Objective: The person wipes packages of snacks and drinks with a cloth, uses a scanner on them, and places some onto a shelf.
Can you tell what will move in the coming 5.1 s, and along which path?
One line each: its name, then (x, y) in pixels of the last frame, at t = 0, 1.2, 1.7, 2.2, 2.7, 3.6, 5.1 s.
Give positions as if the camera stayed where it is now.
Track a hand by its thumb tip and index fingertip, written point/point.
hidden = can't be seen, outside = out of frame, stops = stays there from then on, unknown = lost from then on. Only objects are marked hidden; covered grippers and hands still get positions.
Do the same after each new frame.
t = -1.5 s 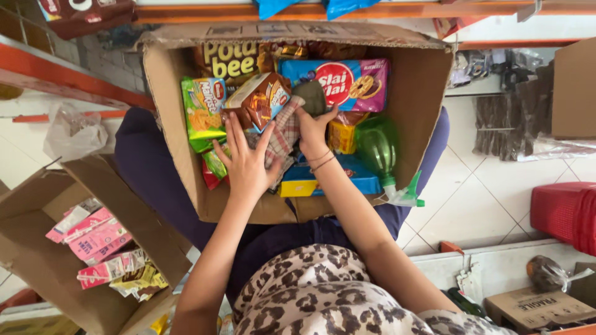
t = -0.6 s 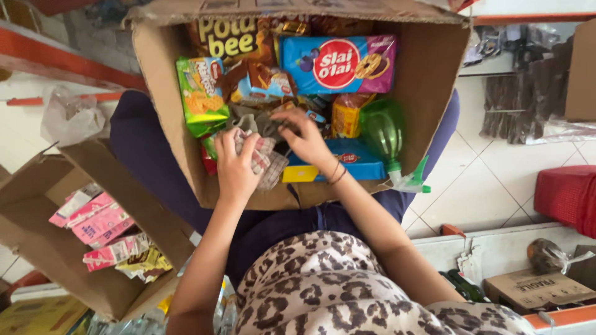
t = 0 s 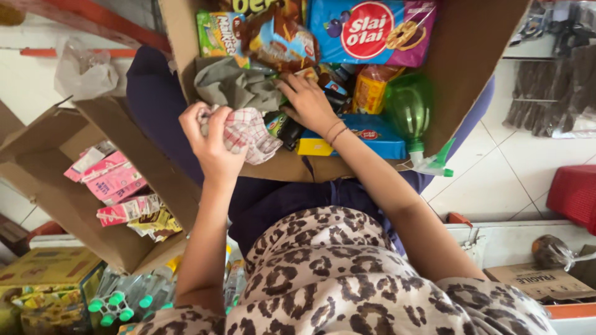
red and white checkered cloth: (242, 133) (258, 91) (266, 101) stops
olive green cloth: (237, 86) (229, 44) (258, 37) (225, 52) (322, 105) (325, 139) (306, 146)
green Sari Gandum pack with yellow end: hidden (382, 78) (360, 100) (356, 102) (332, 98) (318, 124) (396, 65)
left hand: (238, 134)/(227, 110) (254, 88)/(242, 48) (247, 51)/(219, 27) (226, 47)/(202, 21) (338, 153)/(307, 87) (336, 178)/(312, 139) (314, 194)/(325, 174)
right hand: (285, 110)/(277, 83) (370, 83)/(388, 55) (362, 106)/(345, 100) (384, 97)/(340, 92) (357, 90)/(326, 80) (312, 125)/(297, 103) (417, 83)/(371, 63)

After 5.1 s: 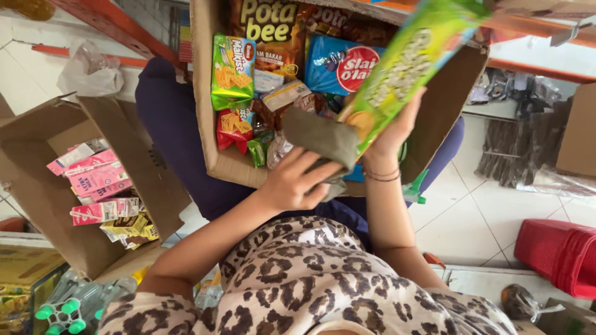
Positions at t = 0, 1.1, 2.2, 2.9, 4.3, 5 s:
red and white checkered cloth: (278, 151) (278, 151) (278, 151) (310, 124) (265, 72) (239, 64)
olive green cloth: (321, 140) (304, 91) (253, 38) (236, 76) stops
green Sari Gandum pack with yellow end: (405, 79) (334, 58) (323, 132) (372, 118) (321, 125) (296, 99)
left hand: (323, 185)/(337, 166) (314, 143)/(329, 124) (274, 63)/(273, 34) (291, 121)/(301, 110) (283, 118)/(260, 60) (282, 87)/(263, 63)
right hand: (421, 95)/(385, 75) (345, 92)/(324, 79) (341, 135)/(314, 136) (389, 121)/(355, 118) (340, 128)/(310, 123) (293, 151)/(310, 104)

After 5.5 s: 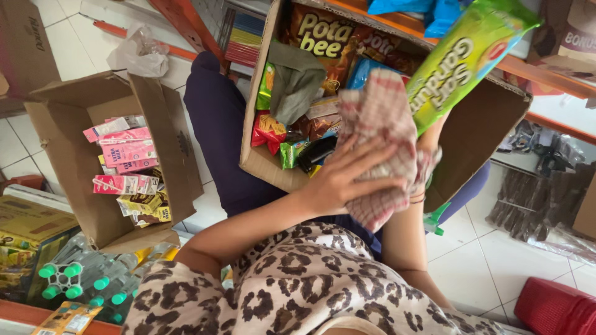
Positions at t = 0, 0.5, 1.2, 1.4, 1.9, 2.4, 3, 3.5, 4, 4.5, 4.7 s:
red and white checkered cloth: (384, 144) (357, 77) (354, 87) (310, 64) (321, 106) (352, 148) stops
green Sari Gandum pack with yellow end: (447, 82) (350, 147) (357, 160) (357, 145) (384, 137) (402, 123) (453, 101) (554, 126) outside outside outside
left hand: (384, 209)/(402, 176) (367, 146)/(370, 100) (362, 134)/(361, 103) (324, 83)/(319, 64) (340, 138)/(334, 96) (388, 140)/(390, 95) (417, 70)/(403, 5) (473, 192)/(473, 136) (465, 140)/(482, 108) (410, 41)/(420, 8) outside
right hand: (385, 128)/(389, 97) (362, 142)/(355, 119) (375, 136)/(370, 112) (377, 149)/(358, 137) (406, 168)/(374, 139) (424, 156)/(409, 117) (470, 182)/(496, 146) (502, 175)/(523, 146) (584, 156)/outside outside outside

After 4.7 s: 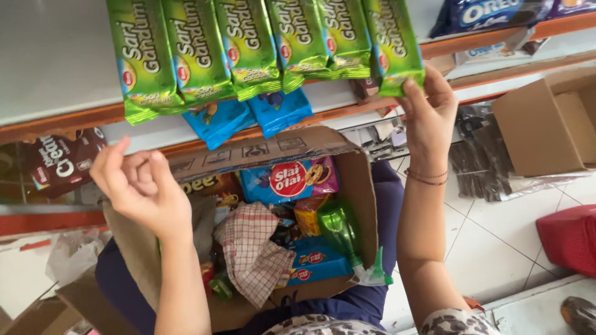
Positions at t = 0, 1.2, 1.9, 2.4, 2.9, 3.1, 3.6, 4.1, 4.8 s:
red and white checkered cloth: (253, 249) (253, 249) (253, 249) (253, 249) (252, 226) (258, 226) (285, 162) (304, 167) (304, 167)
olive green cloth: (204, 223) (204, 223) (204, 223) (204, 223) (204, 223) (204, 223) (194, 196) (197, 200) (197, 211)
green Sari Gandum pack with yellow end: (391, 33) (380, 26) (373, 50) hidden hidden hidden hidden hidden hidden
green Sari Gandum pack with brown end: (222, 285) (222, 285) (222, 285) (222, 285) (222, 285) (222, 285) (222, 285) (222, 285) (223, 251)
left hand: (158, 153)/(132, 142) (151, 117)/(143, 108) (122, 135)/(111, 124) (215, 186)/(197, 173) (252, 240)/(255, 220) (268, 250)/(264, 229) (203, 214)/(206, 194) (208, 211)/(190, 189) (183, 213)/(183, 202)
right hand: (408, 82)/(412, 62) (399, 60)/(399, 72) (385, 58)/(386, 56) (403, 104)/(411, 84) (288, 213)/(283, 195) (293, 203)/(283, 192) (313, 166)/(298, 154) (252, 255)/(227, 234) (253, 255)/(233, 234)

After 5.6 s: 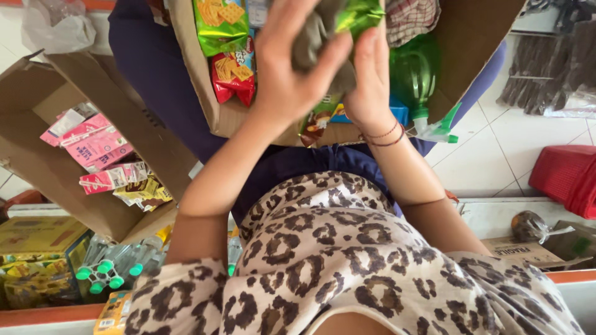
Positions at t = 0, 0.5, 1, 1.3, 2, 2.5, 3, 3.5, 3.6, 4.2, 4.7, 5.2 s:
red and white checkered cloth: (412, 19) (412, 19) (412, 19) (412, 19) (412, 19) (412, 19) (412, 19) outside outside (453, 81) (410, 146) (406, 144)
olive green cloth: (321, 47) (342, 26) (332, 61) (331, 73) (365, 43) (368, 59) outside (314, 40) stops
green Sari Gandum pack with brown end: (340, 70) (395, 32) (429, 15) (418, 16) (403, 27) (399, 29) (384, 120) (470, 102) (478, 103) (455, 75) (508, 57) (498, 58)
left hand: (354, 50)/outside (359, 78)/(377, 53) (330, 127)/(359, 102) (319, 106)/(298, 41) (349, 102)/(360, 66) (358, 111)/(368, 86) outside (401, 37)/outside (398, 31)/outside (440, 134)/(452, 39) (371, 169)/(405, 145) (373, 182)/(403, 141)
right hand: (372, 39)/(372, 5) outside outside outside (401, 8)/outside (385, 30)/outside (353, 109)/(344, 72) (448, 95)/(440, 67) (456, 98)/(449, 71) (413, 92)/(404, 63) (467, 60)/(425, 50) (472, 65)/(444, 38)

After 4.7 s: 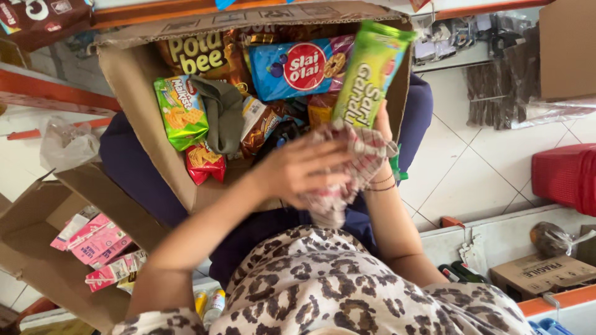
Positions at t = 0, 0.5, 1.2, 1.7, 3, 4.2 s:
red and white checkered cloth: (346, 172) (344, 173) (305, 155) (300, 91) (249, 98) (249, 98)
green Sari Gandum pack with brown end: (365, 98) (377, 95) (339, 81) (313, 139) (315, 115) (164, 135)
left hand: (327, 199)/(346, 173) (332, 210)/(343, 170) (326, 173)/(309, 133) (314, 95)/(291, 43) (307, 162)/(285, 106) (67, 193)/(24, 129)
right hand: (383, 98)/(347, 97) (392, 100)/(365, 84) (345, 101)/(361, 63) (332, 126)/(317, 110) (321, 129)/(335, 92) (256, 90)/(247, 26)

